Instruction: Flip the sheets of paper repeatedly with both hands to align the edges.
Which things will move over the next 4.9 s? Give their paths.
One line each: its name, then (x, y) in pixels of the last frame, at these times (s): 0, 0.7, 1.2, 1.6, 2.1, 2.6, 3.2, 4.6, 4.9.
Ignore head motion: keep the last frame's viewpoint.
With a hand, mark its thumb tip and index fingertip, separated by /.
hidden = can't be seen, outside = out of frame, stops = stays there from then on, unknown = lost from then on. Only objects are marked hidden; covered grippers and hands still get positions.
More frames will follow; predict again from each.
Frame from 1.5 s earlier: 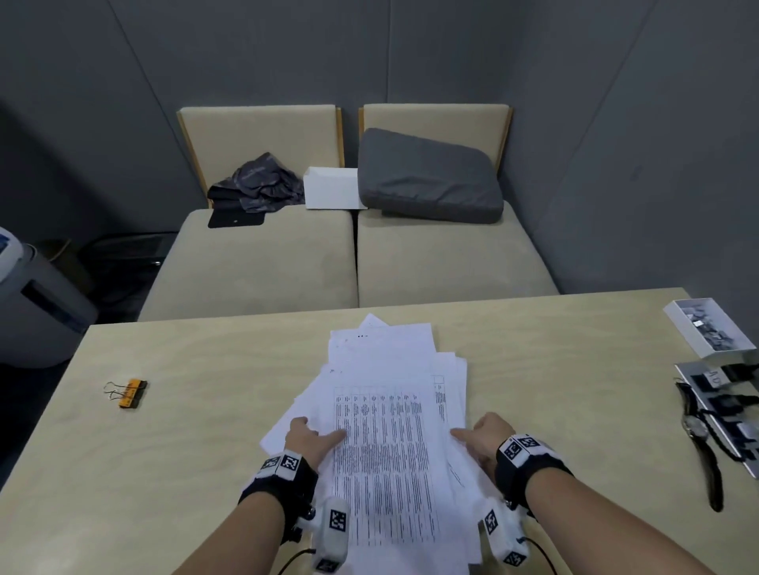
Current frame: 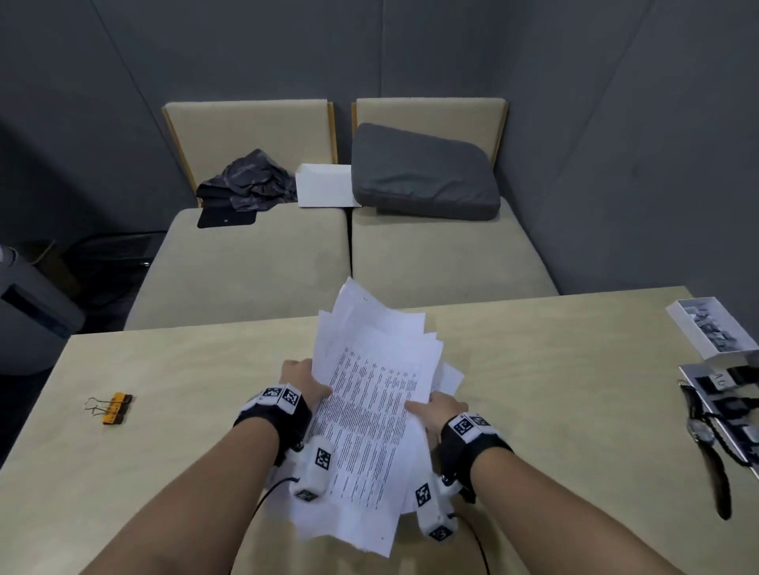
stack of printed paper sheets: (370, 415) (386, 434) (350, 358) (349, 380) (336, 354) (315, 434) (322, 421) (329, 385) (328, 361)
left hand: (333, 390)/(318, 377) (344, 412)/(343, 405) (307, 365)/(294, 347) (300, 384)/(285, 357) (291, 354)/(278, 335) (235, 363)/(226, 301) (201, 322)/(232, 327) (254, 391)/(258, 342) (261, 372)/(274, 350)
right hand: (402, 395)/(412, 413) (413, 421)/(431, 421) (393, 388)/(402, 346) (393, 391)/(418, 338) (394, 353)/(402, 315) (410, 359)/(410, 293) (356, 375)/(385, 326) (370, 358)/(395, 320) (364, 345)/(374, 318)

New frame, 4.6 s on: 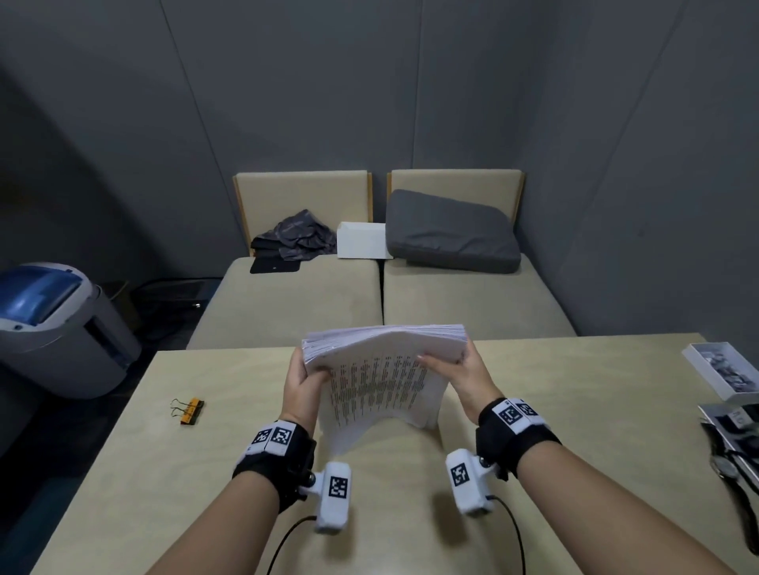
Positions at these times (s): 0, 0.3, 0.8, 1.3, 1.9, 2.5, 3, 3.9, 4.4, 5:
stack of printed paper sheets: (382, 379) (380, 362) (384, 376) (389, 369) (384, 388) (381, 391) (394, 432) (390, 357) (377, 384) (391, 391)
left hand: (329, 377)/(330, 344) (331, 366)/(340, 352) (338, 367)/(334, 354) (347, 375)/(341, 356) (352, 400)/(345, 391) (333, 326)/(324, 323) (378, 376)/(371, 346) (319, 357)/(316, 352) (325, 400)/(311, 388) (329, 408)/(317, 393)
right hand: (415, 359)/(433, 335) (409, 351)/(416, 333) (412, 366)/(419, 354) (417, 384)/(421, 365) (407, 404)/(403, 396) (410, 381)/(415, 366) (407, 382)/(413, 380) (447, 366)/(452, 357) (434, 390)/(447, 380) (443, 390)/(453, 376)

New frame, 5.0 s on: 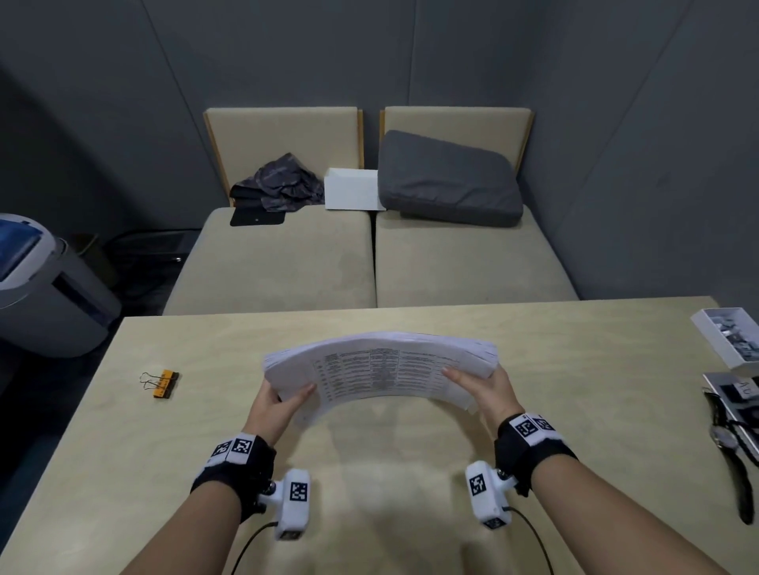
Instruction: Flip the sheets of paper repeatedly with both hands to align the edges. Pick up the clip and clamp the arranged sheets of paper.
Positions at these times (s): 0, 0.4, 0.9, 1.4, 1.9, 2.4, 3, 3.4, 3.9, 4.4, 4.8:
stack of printed paper sheets: (382, 370) (384, 378) (379, 416) (341, 455) (342, 450) (356, 444) (337, 429) (353, 441) stops
orange binder clip: (165, 384) (165, 384) (165, 384) (165, 384) (165, 384) (165, 384) (165, 384) (165, 384) (165, 384) (98, 394) (151, 395)
left hand: (314, 385)/(300, 367) (304, 377)/(300, 368) (292, 391)/(296, 374) (284, 391)/(281, 385) (245, 375)/(230, 370) (299, 396)/(294, 377) (292, 384)/(287, 380) (309, 399)/(295, 393) (223, 374)/(200, 364) (167, 380)/(155, 369) (148, 391)/(133, 384)
right hand: (440, 370)/(450, 350) (446, 347)/(450, 342) (441, 384)/(448, 381) (360, 394)/(379, 319) (361, 376)/(370, 370) (385, 374)/(391, 368) (362, 383)/(367, 367) (375, 397)/(383, 387) (352, 358)/(389, 331) (315, 413)/(353, 360) (314, 413)/(352, 361)

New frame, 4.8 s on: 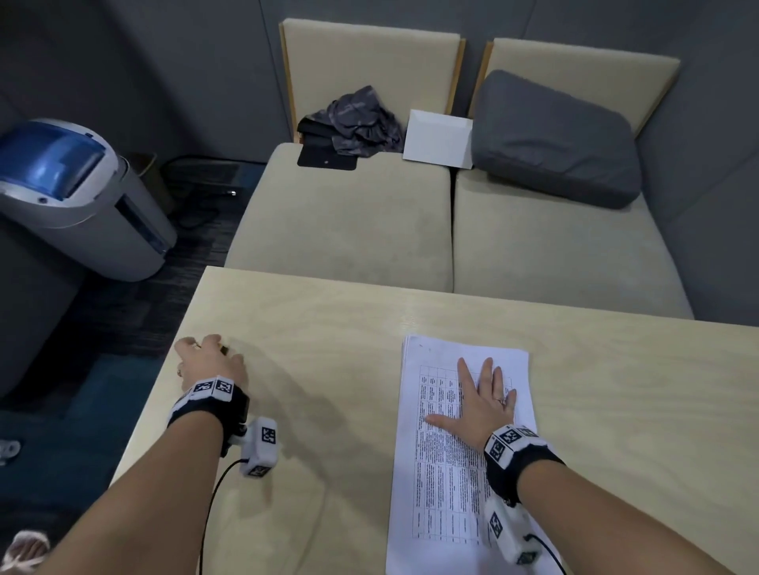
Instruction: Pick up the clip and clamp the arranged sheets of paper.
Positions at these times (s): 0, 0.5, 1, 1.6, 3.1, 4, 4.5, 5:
stack of printed paper sheets: (465, 456) (465, 456) (465, 456) (465, 456) (458, 456) (467, 455) (498, 491) (505, 519)
orange binder clip: (248, 370) (320, 384) (492, 439) (538, 426) (523, 399) (545, 368) (560, 379) (568, 429)
left hand: (237, 358)/(220, 347) (326, 391)/(315, 363) (485, 440)/(510, 388) (423, 399)/(396, 372) (431, 353)/(400, 341) (444, 351)/(437, 339) (477, 391)/(487, 389) (484, 426)/(497, 415)
right hand: (423, 416)/(463, 359) (450, 382)/(467, 348) (487, 408)/(485, 391) (532, 412)/(535, 418) (511, 386)/(523, 382) (527, 367)/(541, 342) (544, 382)/(563, 336) (554, 421)/(583, 392)

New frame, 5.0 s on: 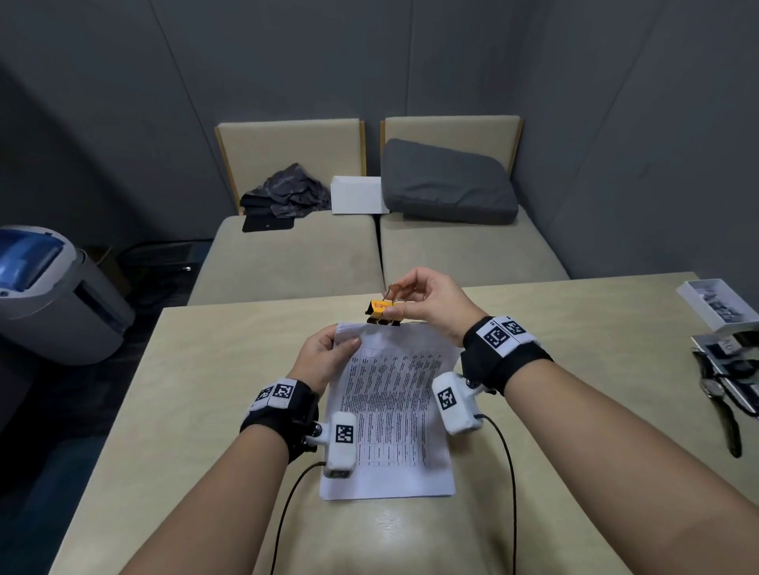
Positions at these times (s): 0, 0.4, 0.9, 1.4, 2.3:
stack of printed paper sheets: (390, 409) (385, 412) (387, 412) (384, 409) (404, 385)
orange binder clip: (383, 311) (381, 327) (386, 323) (366, 318) (378, 311)
left hand: (360, 343)/(366, 333) (361, 342)/(365, 335) (364, 338)/(355, 334) (347, 337)/(340, 329) (358, 390)/(353, 382)
right hand: (386, 316)/(395, 294) (380, 331)/(389, 308) (382, 321)/(387, 299) (432, 352)/(439, 341) (429, 357)/(436, 346)

